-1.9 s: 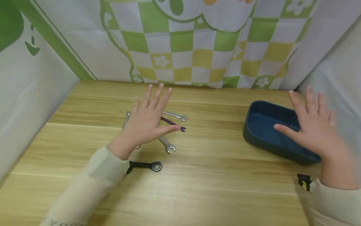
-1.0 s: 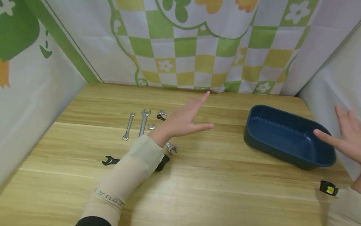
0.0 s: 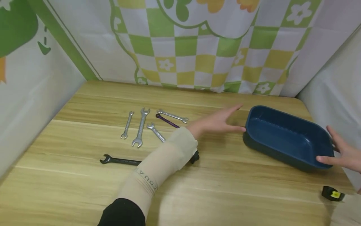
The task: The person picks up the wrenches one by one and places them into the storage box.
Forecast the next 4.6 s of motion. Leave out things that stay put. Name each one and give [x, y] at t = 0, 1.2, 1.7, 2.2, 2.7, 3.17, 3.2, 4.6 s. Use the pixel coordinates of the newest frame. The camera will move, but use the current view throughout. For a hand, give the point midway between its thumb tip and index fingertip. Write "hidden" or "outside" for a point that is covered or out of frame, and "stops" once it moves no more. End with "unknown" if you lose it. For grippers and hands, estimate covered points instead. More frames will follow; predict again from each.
dark blue storage box: [288, 138] [288, 138] [284, 137] [273, 134] [260, 133] [247, 132] [246, 132] [228, 132]
left hand: [237, 116] [247, 122] [242, 123] [232, 122] [221, 124] [208, 126] [207, 127] [189, 130]
right hand: [312, 139] [312, 143] [306, 141] [294, 137] [283, 135] [269, 132] [268, 132] unknown

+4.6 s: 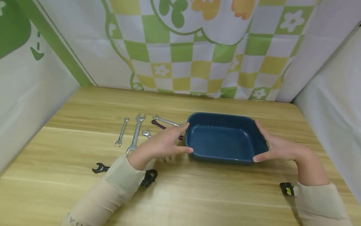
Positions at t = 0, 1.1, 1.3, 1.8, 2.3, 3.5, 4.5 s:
black ratchet wrench: [105, 168] [105, 168] [105, 168] [127, 172] [126, 173] [128, 169] [162, 152]
left hand: [185, 135] [137, 168] [130, 172] [128, 173] [127, 173] [131, 170] [162, 156]

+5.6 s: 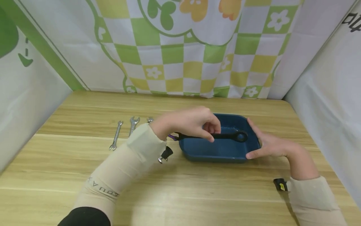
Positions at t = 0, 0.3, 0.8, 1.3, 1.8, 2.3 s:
black ratchet wrench: [212, 136] [219, 138] [216, 146] [215, 152] stops
left hand: [209, 139] [218, 141] [216, 148] [213, 152] [212, 153] [212, 149]

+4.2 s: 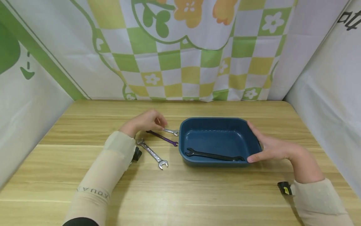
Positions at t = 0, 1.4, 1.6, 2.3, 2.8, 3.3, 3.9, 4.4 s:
slim silver wrench: [164, 130] [165, 131] [164, 131] [164, 130] [162, 125] [161, 121] [168, 122] [180, 123]
left hand: [160, 128] [159, 131] [158, 132] [158, 131] [157, 127] [157, 122] [164, 123] [175, 124]

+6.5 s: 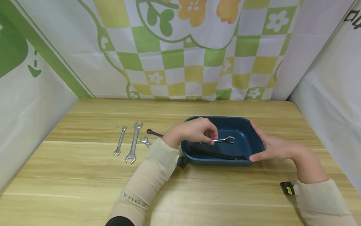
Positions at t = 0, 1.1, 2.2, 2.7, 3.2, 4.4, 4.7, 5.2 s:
slim silver wrench: [215, 141] [209, 146] stops
thick silver wrench: [148, 144] [148, 144] [148, 144] [148, 144] [148, 144] [148, 144] [158, 151] [157, 151]
left hand: [208, 143] [205, 146] [200, 134] [169, 138] [156, 146] [149, 148] stops

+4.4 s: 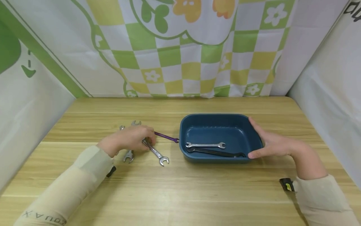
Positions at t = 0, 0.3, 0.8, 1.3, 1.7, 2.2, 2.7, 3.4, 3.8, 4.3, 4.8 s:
thick silver wrench: [154, 151] [154, 151] [153, 151] [153, 151] [155, 149] [155, 150] [154, 148] [149, 143] [149, 140] [157, 135] [172, 131]
left hand: [148, 147] [147, 147] [146, 148] [144, 146] [148, 147] [148, 148] [147, 148] [144, 143] [143, 141] [150, 137] [164, 133]

